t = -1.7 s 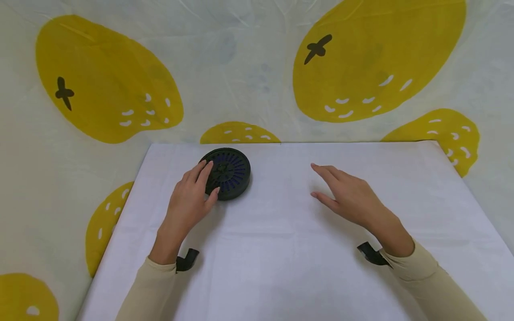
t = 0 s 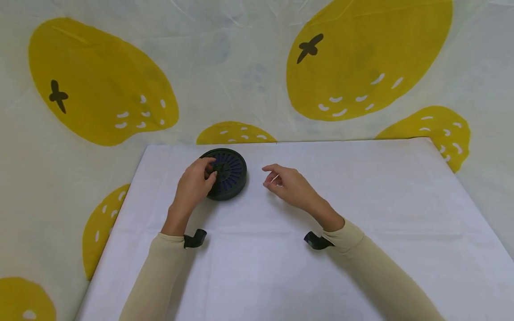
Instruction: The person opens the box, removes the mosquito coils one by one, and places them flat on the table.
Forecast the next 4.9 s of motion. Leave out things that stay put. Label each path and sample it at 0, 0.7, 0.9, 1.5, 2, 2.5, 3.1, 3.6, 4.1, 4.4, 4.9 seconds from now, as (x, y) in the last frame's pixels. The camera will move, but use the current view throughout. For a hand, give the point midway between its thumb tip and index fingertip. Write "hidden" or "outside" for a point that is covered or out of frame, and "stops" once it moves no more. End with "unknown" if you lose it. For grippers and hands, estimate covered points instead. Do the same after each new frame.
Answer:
round dark green slotted lid: (221, 172) (221, 172) (221, 172) (221, 172) (220, 172) (218, 172) (215, 172) (212, 173) (203, 174) (198, 175) (188, 175)
left hand: (220, 167) (220, 168) (220, 168) (220, 168) (220, 168) (217, 167) (214, 167) (209, 167) (199, 168) (194, 170) (185, 170)
right hand: (269, 178) (258, 175) (256, 174) (251, 173) (249, 172) stops

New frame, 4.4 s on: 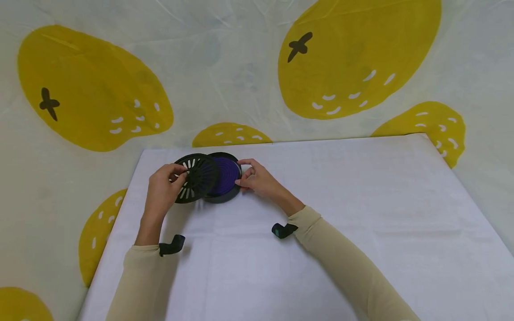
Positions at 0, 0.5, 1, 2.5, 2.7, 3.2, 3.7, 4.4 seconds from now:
round dark green slotted lid: (193, 177) (183, 178) (176, 179) (160, 188) (159, 190) stops
left hand: (189, 172) (180, 173) (172, 175) (157, 184) (155, 186) (158, 185) (172, 178) (187, 173)

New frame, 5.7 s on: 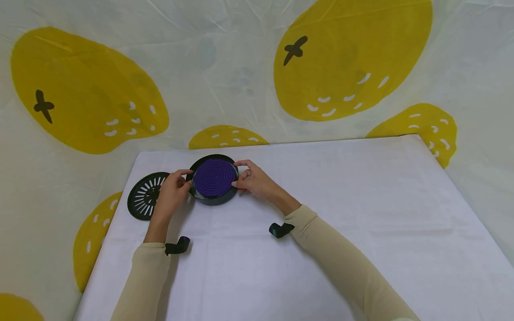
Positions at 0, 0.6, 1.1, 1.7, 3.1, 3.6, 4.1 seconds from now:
right hand: (238, 175) (238, 175) (237, 174) (238, 174) (238, 169) (232, 159) (227, 160)

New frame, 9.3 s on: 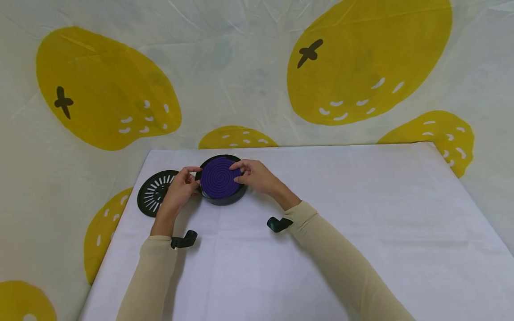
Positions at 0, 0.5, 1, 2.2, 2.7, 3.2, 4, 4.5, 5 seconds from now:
purple mosquito coil: (221, 177) (220, 177) (222, 178) (222, 177) (223, 176) (227, 178) (233, 181) (235, 180) (238, 180)
right hand: (237, 175) (237, 175) (237, 175) (237, 174) (238, 173) (243, 171) (248, 175) (249, 175) (253, 175)

